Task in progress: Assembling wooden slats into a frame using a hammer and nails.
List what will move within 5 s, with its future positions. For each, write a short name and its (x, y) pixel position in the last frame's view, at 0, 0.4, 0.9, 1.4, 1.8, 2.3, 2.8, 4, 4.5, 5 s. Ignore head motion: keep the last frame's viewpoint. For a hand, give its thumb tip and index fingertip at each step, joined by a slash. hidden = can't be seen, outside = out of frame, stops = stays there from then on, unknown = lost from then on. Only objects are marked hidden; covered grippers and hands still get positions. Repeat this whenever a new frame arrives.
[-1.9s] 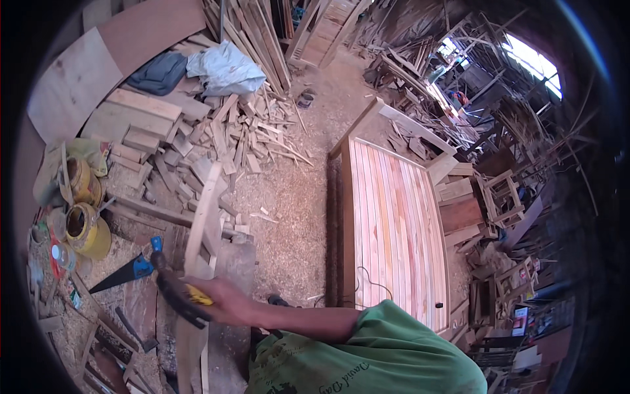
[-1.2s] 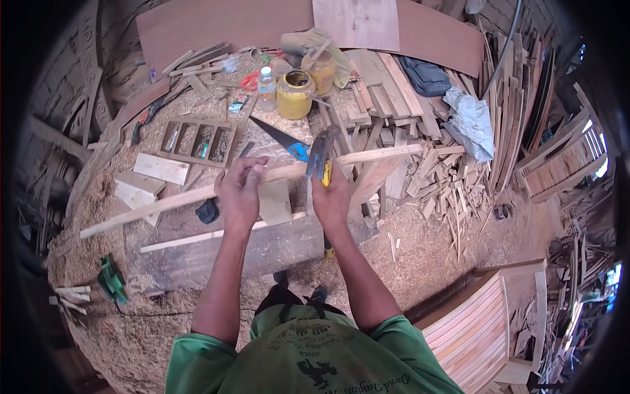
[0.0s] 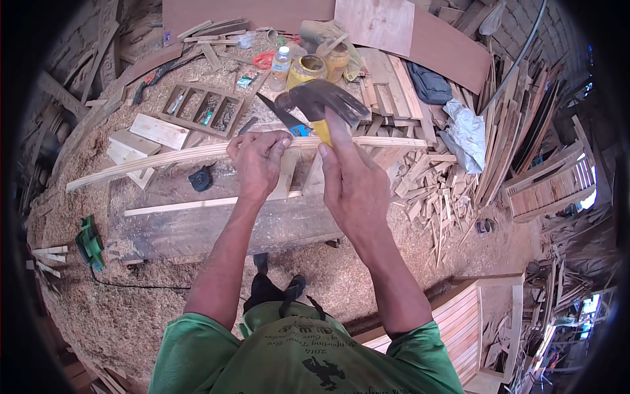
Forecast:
claw hammer with yellow and black handle: (325, 134) (314, 143) (325, 155) (342, 132) (328, 141) (354, 130) (331, 143) (349, 193) (338, 167) (331, 151)
wooden frame with two long rails and three slats: (283, 169) (281, 169) (281, 169) (277, 171) (281, 169) (275, 172) (279, 169) (280, 193) (278, 177) (277, 166)
left hand: (285, 142)/(285, 139) (286, 140)/(283, 138) (281, 155)/(274, 136) (280, 157)/(274, 142) (285, 158)/(279, 141) (281, 159)/(275, 142) (281, 160)/(276, 118) (213, 133)/(214, 132) (214, 98)/(213, 96) (250, 149)/(252, 148)
right hand: (323, 153)/(326, 114) (322, 156)/(320, 119) (325, 170)/(333, 139) (341, 155)/(355, 112) (328, 159)/(330, 121) (346, 148)/(367, 108) (332, 159)/(340, 123) (331, 189)/(341, 188) (324, 164)/(335, 162) (321, 150)/(333, 141)

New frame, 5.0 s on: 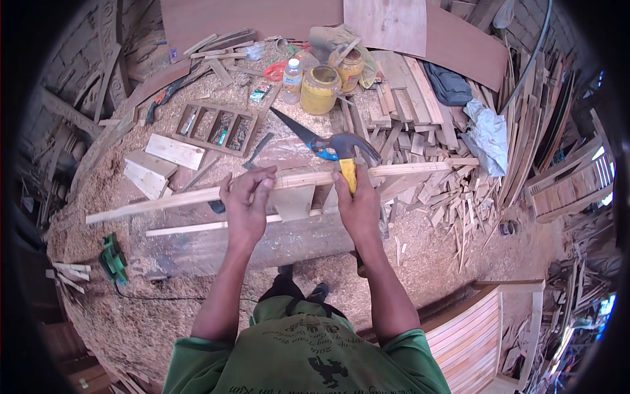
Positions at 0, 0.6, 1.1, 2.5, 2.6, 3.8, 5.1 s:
claw hammer with yellow and black handle: (348, 175) (303, 175) (327, 185) (312, 193) (312, 194) (322, 190) (398, 291)
wooden frame with two long rails and three slats: (293, 195) (291, 198) (295, 197) (290, 200) (292, 202) (294, 198) (334, 202)
left hand: (265, 179)/(267, 177) (273, 176)/(275, 172) (277, 180)/(273, 171) (283, 192)/(276, 176) (282, 193)/(276, 176) (281, 196)/(267, 145) (360, 162)/(333, 147)
right hand: (338, 175)/(351, 164) (316, 197)/(307, 163) (330, 201)/(331, 169) (328, 210)/(317, 183) (328, 209)/(318, 179) (320, 212)/(306, 181) (397, 277)/(391, 271)

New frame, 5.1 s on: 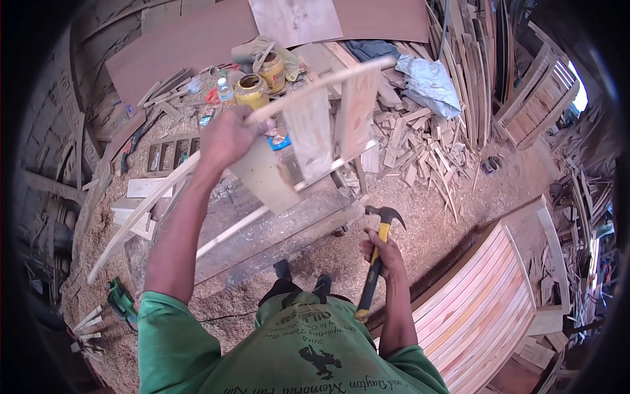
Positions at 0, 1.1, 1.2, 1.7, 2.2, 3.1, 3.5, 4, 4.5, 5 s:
claw hammer with yellow and black handle: (380, 246) (428, 114) (394, 118) (252, 178) (264, 168) (262, 168) (261, 178) (263, 197) (258, 199) (254, 196)
wooden frame with two long rails and three slats: (268, 167) (269, 105) (270, 122) (251, 203) (239, 195) (245, 190) (238, 192) (228, 195) (237, 190) (235, 187)
left hand: (274, 126)/(254, 125) (185, 129)/(205, 138) (209, 168)/(222, 170) (249, 234)/(258, 236) (233, 181)/(241, 175) (241, 179)/(239, 166) (242, 186)/(236, 174) (168, 171)/(176, 173) (204, 167)/(202, 163) (199, 173)/(198, 171)
right hand: (371, 232)/(366, 230) (416, 89)/(415, 71) (358, 100)/(370, 71) (243, 184)/(246, 165) (251, 184)/(249, 160) (259, 177)/(252, 163) (257, 183)/(250, 165) (267, 205)/(249, 180) (262, 209)/(248, 185) (256, 204)/(246, 183)

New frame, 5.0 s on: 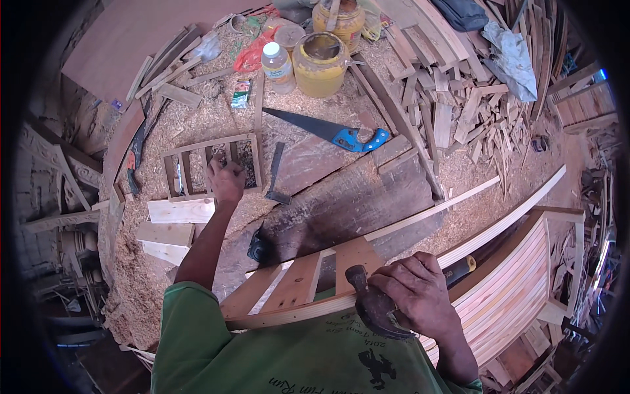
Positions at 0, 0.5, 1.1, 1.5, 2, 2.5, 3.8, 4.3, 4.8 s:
claw hammer with yellow and black handle: (389, 295) (390, 292) (390, 276) (385, 265) (455, 272) (427, 309) (423, 247) (412, 276) (402, 283)
left hand: (241, 173)/(239, 170) (237, 166)/(237, 164) (212, 170)/(216, 165) (299, 291)/(301, 280) (321, 262)/(322, 250) (334, 258)/(336, 247) (337, 265)/(336, 246) (327, 263)/(324, 244) (333, 265)/(326, 244)
right hand: (389, 301)/(374, 276) (389, 295)/(373, 274) (381, 275)/(368, 256) (374, 267)/(368, 248) (431, 279)/(447, 251) (424, 319)/(428, 294) (400, 250)/(403, 232) (407, 287)/(417, 256) (407, 294)/(411, 270)

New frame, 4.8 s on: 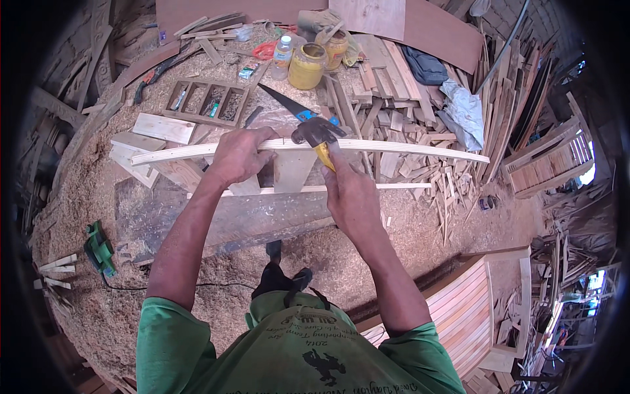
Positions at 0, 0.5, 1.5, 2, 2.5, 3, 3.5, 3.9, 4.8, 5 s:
claw hammer with yellow and black handle: (325, 156) (407, 89) (313, 147) (340, 136) (316, 165) (369, 195) (371, 199) (356, 167) (369, 126) (344, 132)
wooden frame with two long rails and three slats: (293, 165) (294, 166) (291, 165) (295, 164) (288, 168) (292, 184) (293, 184) (302, 165) stops
left hand: (272, 156)/(273, 139) (273, 156)/(274, 140) (272, 156)/(280, 129) (271, 163)/(276, 111) (272, 173)/(272, 118) (222, 122)/(223, 119) (218, 127)/(221, 126) (231, 99)/(238, 89) (303, 132)/(303, 130) (302, 136)/(303, 134)
right hand: (328, 174)/(333, 143) (356, 112)/(379, 51) (323, 167)/(318, 131) (334, 166)/(344, 126) (324, 183)/(323, 152) (352, 189)/(358, 190) (353, 192)/(362, 192) (341, 159)/(351, 157) (363, 147)/(378, 110) (352, 150)/(354, 114)

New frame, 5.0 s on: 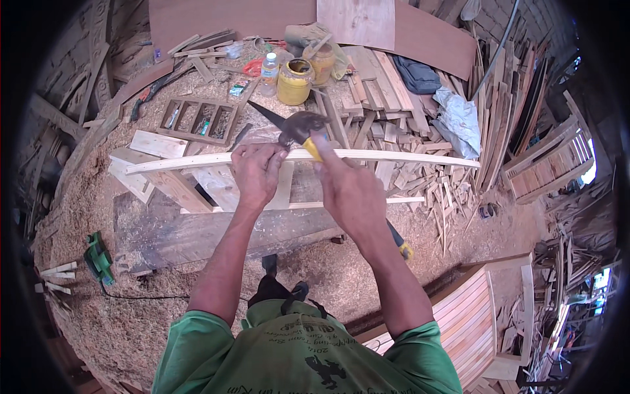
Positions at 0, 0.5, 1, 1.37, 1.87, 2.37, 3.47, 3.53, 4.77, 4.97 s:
claw hammer with yellow and black handle: (315, 150) (319, 154) (331, 174) (481, 141) (451, 184) (340, 183) (338, 187) (338, 189) (284, 115) (284, 115)
wooden frame with two long rails and three slats: (282, 179) (282, 181) (281, 184) (279, 185) (278, 188) (282, 187) (263, 164) (262, 164) (255, 181) (255, 181)
short loose wooden slat: hidden hidden hidden hidden hidden hidden hidden hidden (175, 144) (219, 150)
left hand: (282, 154)/(283, 152) (285, 157)/(283, 155) (287, 172)/(273, 155) (290, 173)/(276, 156) (292, 173)/(279, 156) (291, 176)/(280, 157) (286, 143)/(277, 130) (276, 138)/(268, 129) (170, 154)/(169, 153) (219, 153)/(217, 152)
right hand: (325, 167)/(325, 130) (325, 176)/(328, 138) (335, 191)/(338, 158) (401, 148)/(464, 97) (361, 182)/(399, 136) (338, 188)/(349, 153) (352, 217)/(364, 194) (350, 218)/(359, 202) (409, 32)/(398, 27) (394, 51)/(371, 43)

